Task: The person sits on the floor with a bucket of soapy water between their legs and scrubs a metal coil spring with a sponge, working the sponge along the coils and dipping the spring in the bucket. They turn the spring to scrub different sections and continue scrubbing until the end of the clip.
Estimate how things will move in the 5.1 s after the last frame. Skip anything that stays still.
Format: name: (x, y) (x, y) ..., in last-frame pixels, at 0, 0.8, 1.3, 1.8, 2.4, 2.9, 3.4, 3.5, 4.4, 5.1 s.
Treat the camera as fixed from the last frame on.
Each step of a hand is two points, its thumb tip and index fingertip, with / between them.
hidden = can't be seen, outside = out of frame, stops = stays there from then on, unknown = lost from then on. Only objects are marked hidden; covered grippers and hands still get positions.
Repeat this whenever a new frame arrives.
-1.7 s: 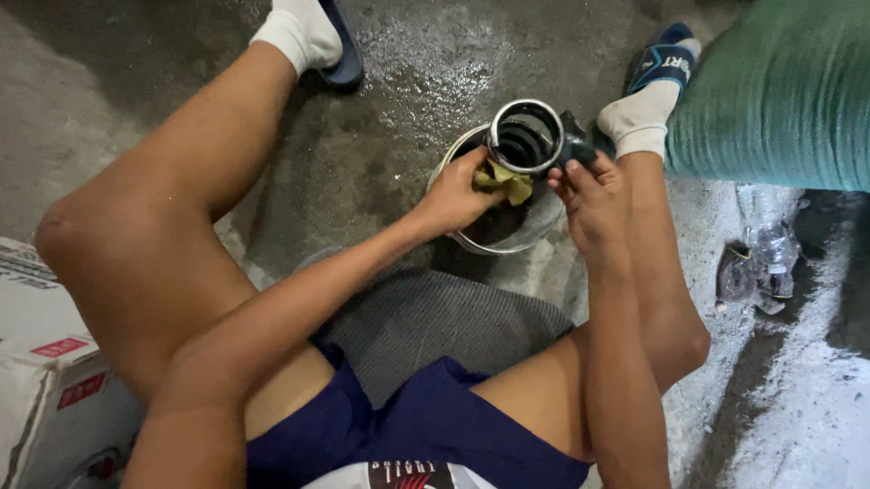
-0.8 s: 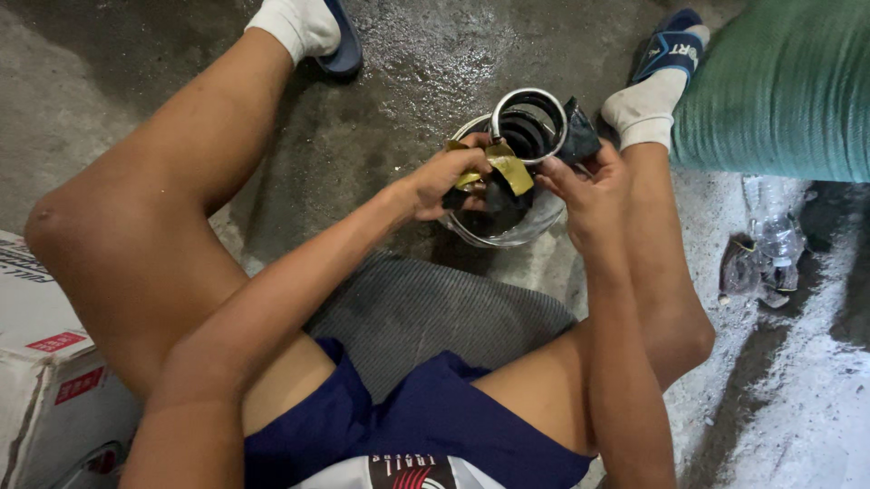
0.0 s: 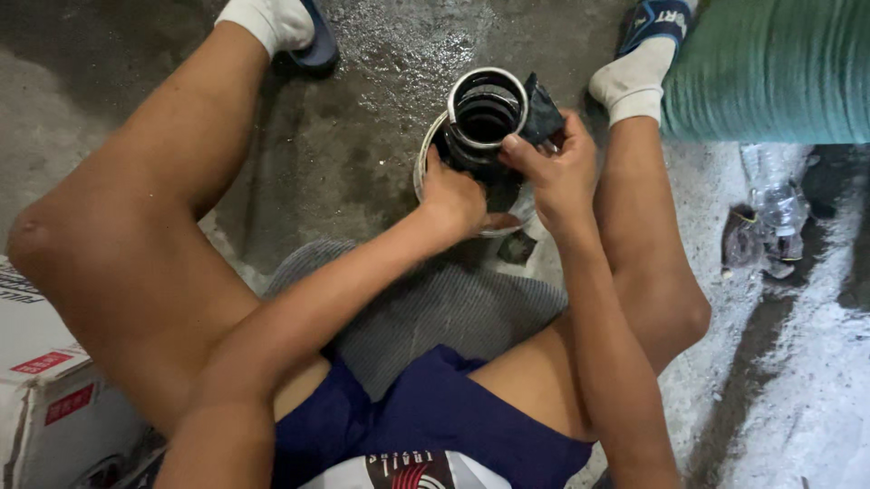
black metal coil spring: (485, 120) (475, 116) (469, 115) (465, 118) (472, 142) (474, 132) (474, 128) (475, 127) (472, 138) (468, 140)
dark folded sandpaper piece: (541, 111) (528, 115) (521, 116) (519, 119) (565, 156) hidden hidden hidden (513, 141) (480, 160)
bunch of yellow and black sandpaper: (482, 181) (470, 212) stops
left hand: (518, 217)/(496, 160) (539, 272)/(539, 272) (529, 261)/(526, 258) (495, 271)/(507, 261) (447, 202)/(470, 192) (470, 172)/(484, 165) (474, 165)/(463, 131) (478, 163)/(464, 135) (463, 113)/(467, 102) (497, 98)/(489, 99)
right hand: (511, 140)/(531, 117) (496, 142)/(522, 120) (488, 140)/(514, 119) (485, 144)/(515, 118) (566, 155)/(577, 135) (511, 180)/(510, 172) (469, 177)/(475, 172) (475, 179)/(480, 166) (530, 131)/(510, 129) (495, 153)/(505, 137)

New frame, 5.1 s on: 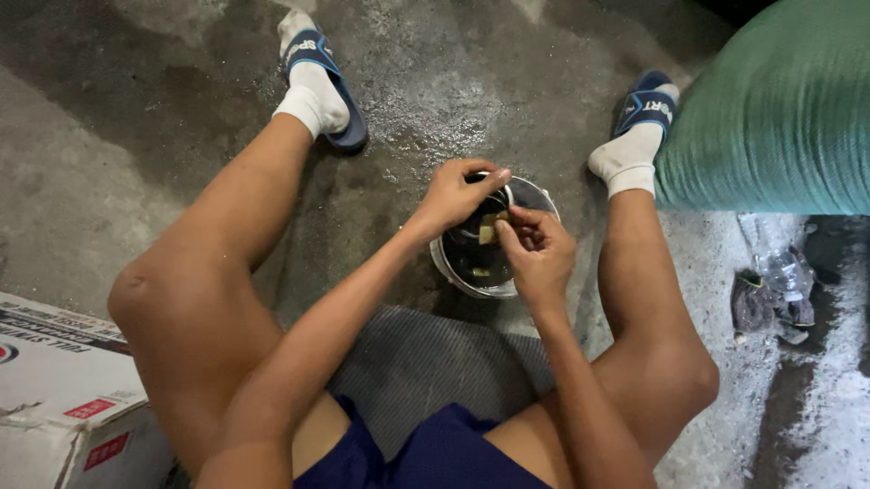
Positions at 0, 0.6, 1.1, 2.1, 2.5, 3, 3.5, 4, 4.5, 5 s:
dark folded sandpaper piece: (492, 228) (506, 223) (507, 200) (509, 211) (500, 210) (501, 194) (508, 186) (505, 218) (535, 207) hidden
left hand: (506, 176)/(499, 175) (501, 173)/(492, 172) (505, 169)/(493, 171) (496, 161)/(485, 165) (488, 156)/(479, 163) (494, 161)/(484, 165) (494, 163)/(482, 165) (500, 173)/(489, 177) (479, 168)/(479, 181) (466, 158)/(471, 169)
right hand: (506, 223)/(514, 209) (505, 227)/(509, 215) (517, 199)/(519, 199) (505, 216)/(515, 199) (499, 216)/(507, 204) (506, 192)/(511, 192) (509, 180)/(513, 183) (509, 210)/(515, 207) (545, 192)/(544, 188) (521, 205)/(527, 195)

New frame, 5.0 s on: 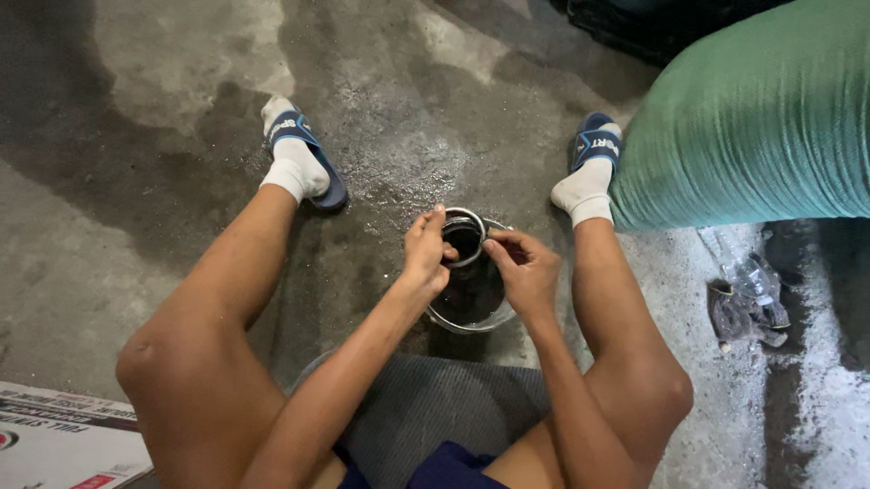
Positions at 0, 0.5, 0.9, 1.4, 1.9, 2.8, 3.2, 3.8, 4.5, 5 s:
black metal coil spring: (462, 244) (462, 240) (465, 237) (468, 235) (471, 252) (464, 241) (469, 242) (470, 244) (459, 256) (449, 258)
left hand: (438, 206)/(443, 215) (439, 201)/(445, 212) (440, 200)/(449, 211) (440, 205)/(448, 209) (448, 207)/(445, 223) (439, 208)/(450, 216) (438, 204)/(450, 209) (435, 211)/(444, 205) (431, 212)/(446, 220) (413, 218)/(414, 210)
right hand: (489, 243)/(494, 234) (478, 246)/(486, 253) (466, 260)/(477, 265) (489, 257)/(496, 261) (496, 245)/(503, 243) (476, 249)/(489, 258) (476, 244)/(488, 254) (512, 245)/(519, 253) (529, 239)/(523, 229) (557, 234)/(548, 223)

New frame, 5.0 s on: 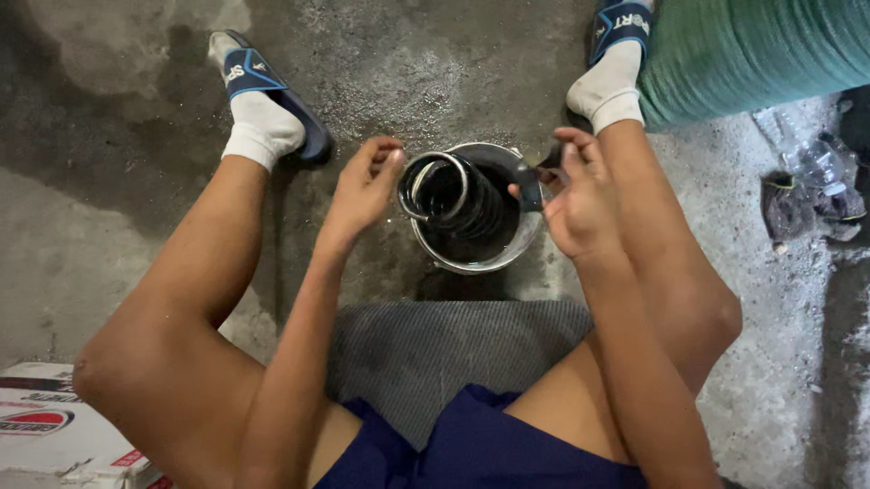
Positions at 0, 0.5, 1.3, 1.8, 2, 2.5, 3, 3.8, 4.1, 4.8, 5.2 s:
black metal coil spring: (449, 194) (453, 197) (455, 191) (449, 192) (454, 190) (456, 191) (498, 183) (580, 169) (568, 165) (550, 171) (549, 163)
dark folded sandpaper piece: (531, 182) (543, 185) (562, 191) (543, 200) (533, 208) (519, 190) hidden hidden hidden hidden hidden
bunch of yellow and black sandpaper: hidden hidden hidden hidden hidden hidden hidden (473, 214) (461, 218) (458, 236) (456, 246)
left hand: (401, 155)/(402, 144) (437, 160)/(435, 139) (416, 142)/(436, 143) (401, 130)/(418, 131) (438, 159)/(438, 146) (431, 160)/(438, 150) (466, 155)/(483, 153) (462, 217)/(468, 176) (426, 219)/(438, 181) (453, 242)/(448, 236) (456, 245)/(452, 232)
right hand: (569, 148)/(558, 136) (451, 362)/(439, 355) (555, 162)/(551, 147) (538, 187)/(534, 170) (529, 193)/(526, 180) (527, 193)/(519, 180) (508, 185)/(510, 173) (692, 171)/(646, 148) (623, 170)/(614, 127) (567, 171)/(559, 155) (580, 160)/(569, 150)

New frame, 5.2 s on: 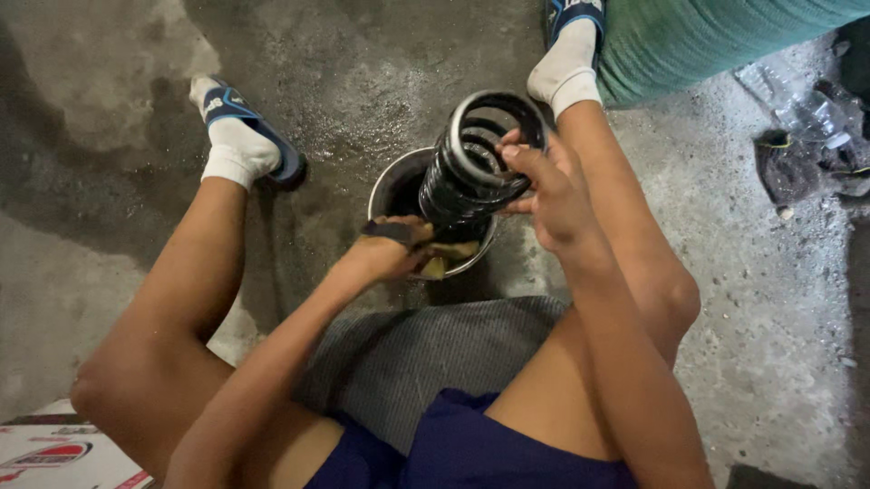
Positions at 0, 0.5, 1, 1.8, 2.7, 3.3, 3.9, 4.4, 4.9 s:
black metal coil spring: (476, 160) (444, 175) (403, 205) (379, 175) stops
bunch of yellow and black sandpaper: (432, 251) (436, 237) (452, 255) (451, 250) (448, 235) (445, 234) (445, 228) (447, 230) (432, 230)
left hand: (431, 251)/(428, 238) (428, 245)/(434, 222) (453, 250)/(471, 240) (441, 249)/(451, 234) (437, 235)/(435, 224) (428, 212)/(443, 219) (425, 198)/(444, 205) (422, 198)/(447, 205) (426, 197)/(443, 211)
right hand: (517, 152)/(510, 143) (472, 170)/(479, 164) (446, 202)/(459, 165) (478, 225)/(505, 212) (482, 198)/(476, 190) (474, 224)/(479, 187) (491, 197)/(499, 193) (496, 195)/(486, 177) (423, 253)/(434, 229)

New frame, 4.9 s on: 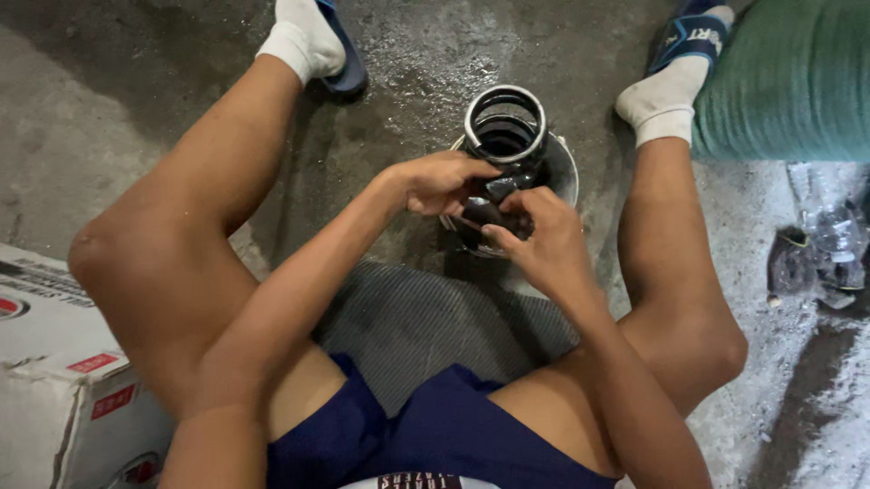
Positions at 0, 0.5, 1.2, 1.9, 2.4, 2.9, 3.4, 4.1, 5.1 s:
black metal coil spring: (506, 133) (506, 133) (507, 133) (502, 149) (513, 146) (503, 159) (481, 178) (476, 176) (476, 162)
bunch of yellow and black sandpaper: (492, 206) (502, 211) (496, 213) (490, 233) (490, 234) (490, 234) (490, 234) hidden hidden
small olive-yellow sandpaper piece: hidden (552, 174) (566, 167) (559, 148) (563, 148) (556, 164) hidden hidden (466, 117)
left hand: (493, 170)/(501, 191) (497, 168)/(511, 189) (513, 179)/(523, 202) (471, 219)/(464, 220) (449, 246)/(450, 210) (478, 215)/(474, 209) (467, 144)/(467, 138) (490, 130)/(489, 122) (465, 123)/(461, 107)
right hand: (488, 228)/(506, 208) (557, 188)/(551, 193) (548, 169)/(537, 149) (550, 150)/(536, 151) (556, 148)/(541, 145) (579, 146)/(548, 157) (552, 165)/(553, 164) (518, 162)/(511, 157) (505, 146)/(513, 120)

